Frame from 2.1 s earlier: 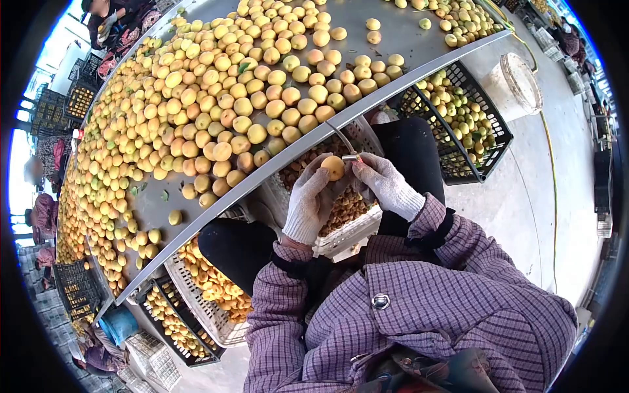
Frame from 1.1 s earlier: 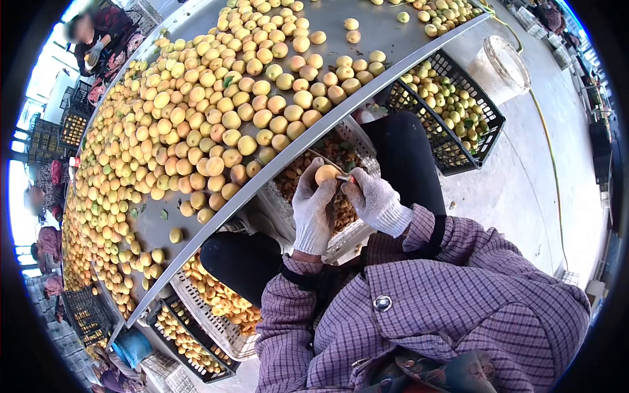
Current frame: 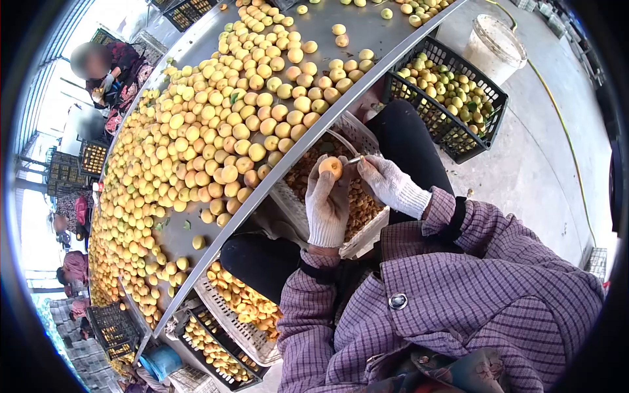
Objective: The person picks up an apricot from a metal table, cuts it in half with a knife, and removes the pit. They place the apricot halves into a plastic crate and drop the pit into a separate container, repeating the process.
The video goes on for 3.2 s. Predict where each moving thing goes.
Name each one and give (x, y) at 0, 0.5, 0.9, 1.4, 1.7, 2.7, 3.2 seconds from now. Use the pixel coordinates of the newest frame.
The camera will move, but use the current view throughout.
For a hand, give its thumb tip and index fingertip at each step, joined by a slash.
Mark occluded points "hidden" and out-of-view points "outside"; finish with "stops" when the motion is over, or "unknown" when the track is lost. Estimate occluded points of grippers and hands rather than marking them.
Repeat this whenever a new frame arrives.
curved knife with red handle: (357, 157) (354, 165) (352, 168) (350, 172) (357, 162) (351, 180) (351, 180)
left hand: (325, 172)/(328, 158) (338, 175)/(335, 159) (342, 178)/(329, 164) (341, 180)/(332, 169) (321, 177)/(323, 164) (332, 171)/(341, 166) (321, 168)/(343, 164)
right hand: (356, 166)/(355, 172) (354, 177)/(354, 179) (350, 177)/(346, 184) (370, 181)/(368, 168) (358, 176)/(362, 178) (353, 197)/(358, 191) (356, 192)/(362, 191)

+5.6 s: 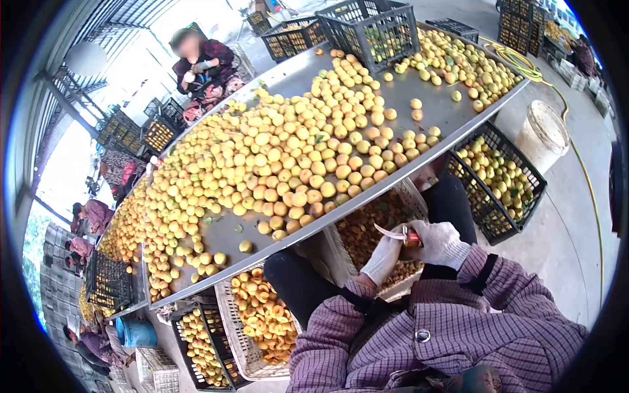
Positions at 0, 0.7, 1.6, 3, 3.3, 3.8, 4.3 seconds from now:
curved knife with red handle: (403, 236) (394, 230) (410, 217) (410, 217) (407, 225) (412, 217) (409, 222)
left hand: (405, 234)/(408, 225) (384, 224)/(398, 226) (375, 218)/(398, 215) (383, 222)/(407, 225) (399, 228)/(408, 230) (389, 234)/(393, 233) (230, 261)/(218, 256)
right hand: (406, 254)/(414, 229) (396, 244)/(400, 228) (407, 231)/(408, 223) (404, 233)/(412, 212) (404, 247)/(408, 225) (408, 230)/(412, 218) (413, 236)/(415, 233)

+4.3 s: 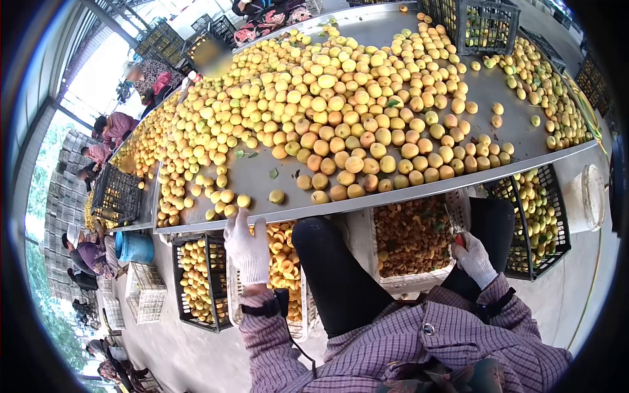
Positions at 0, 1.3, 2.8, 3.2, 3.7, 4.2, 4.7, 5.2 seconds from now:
curved knife with red handle: (456, 232) (471, 217) (461, 217) (460, 221) (458, 225) (472, 206) (454, 226) (453, 229)
orange-yellow apricot: hidden (444, 198) (452, 219) (446, 218) (445, 223) (450, 216) (444, 207) (452, 219)
left hand: (259, 218)/(246, 209) (433, 192)/(450, 189) (452, 223)/(455, 207) (449, 227)/(448, 206) (450, 230)/(449, 210) (452, 218)/(449, 204) (444, 211)/(445, 192) (455, 221)/(457, 206)
right hand: (454, 248)/(456, 245) (471, 229)/(463, 230) (463, 227)/(457, 228) (460, 230)/(462, 234) (457, 235)/(458, 238) (470, 216)/(476, 217) (453, 238)/(452, 241) (451, 240)/(450, 243)

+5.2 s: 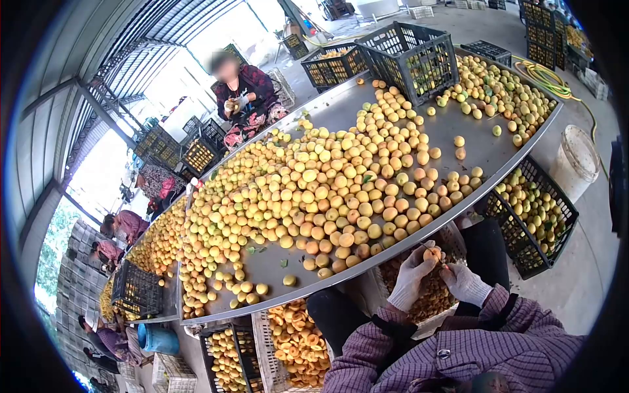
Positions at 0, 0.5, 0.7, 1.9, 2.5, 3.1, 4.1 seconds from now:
curved knife with red handle: (441, 263) (441, 262) (443, 261) (444, 264) (444, 270) (444, 267) (456, 270)
right hand: (442, 273)/(444, 275) (441, 274)/(444, 277) (442, 278)/(444, 276) (443, 275)/(445, 276) (443, 280)/(446, 281) (443, 278)/(446, 278) (450, 284)/(456, 276)

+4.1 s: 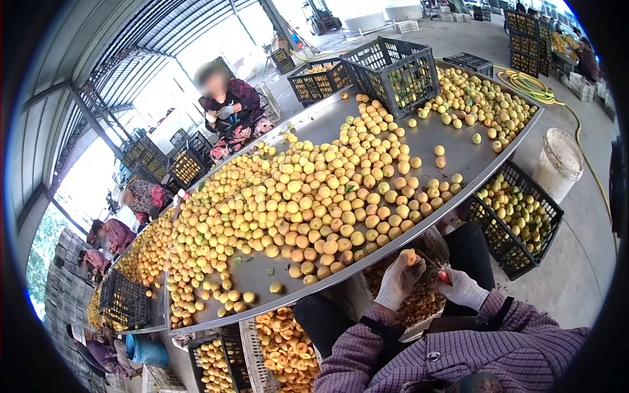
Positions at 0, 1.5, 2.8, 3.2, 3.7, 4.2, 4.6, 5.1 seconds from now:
curved knife with red handle: (439, 271) (423, 263) (425, 265) (426, 262) (422, 254) (429, 251) (438, 232) (454, 242)
orange-yellow apricot: (409, 257) hidden (428, 275) (422, 271) (413, 266) (411, 263) (417, 271) (432, 284)
left hand: (406, 255)/(416, 254) (421, 266)/(435, 263) (423, 268)/(433, 263) (419, 263)/(437, 264) (403, 267)/(413, 266) (389, 255)/(410, 249) (402, 257)/(421, 254) (420, 264)/(441, 271)
right hand: (434, 285)/(440, 277) (424, 286)/(430, 260) (421, 290)/(430, 264) (422, 283)/(432, 266) (412, 265)/(415, 265) (428, 252)/(420, 260) (433, 243)/(427, 240) (434, 248)/(432, 254)

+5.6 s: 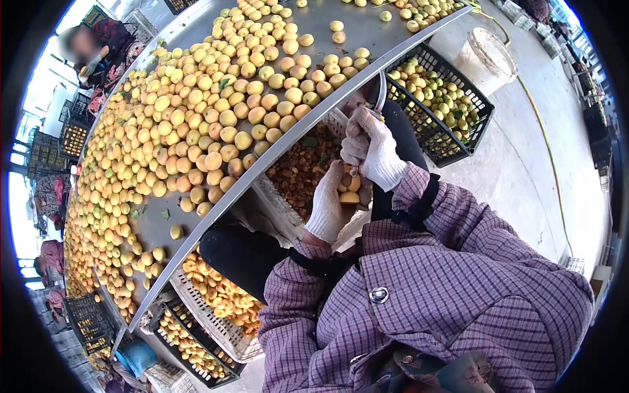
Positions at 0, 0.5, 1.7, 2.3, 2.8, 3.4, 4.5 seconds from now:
curved knife with red handle: (376, 112) (377, 108) (341, 165) (354, 168) (350, 169) (336, 165) (349, 178)
orange-yellow apricot: (349, 187) (341, 175) (202, 269) hidden hidden hidden hidden
pale yellow apricot: hidden hidden hidden hidden (162, 165) (295, 164) (326, 169)
left hand: (335, 161)/(352, 165) (334, 159)/(349, 160) (191, 262)/(189, 251) (171, 172)/(165, 156) (168, 165)/(157, 158) (268, 161)/(299, 152) (320, 170)/(329, 155)
right hand: (357, 107)/(358, 129) (353, 116)/(354, 131) (346, 179)/(343, 162) (352, 184)/(350, 175) (349, 185)/(341, 180) (343, 173)/(338, 183) (354, 186)/(356, 189)

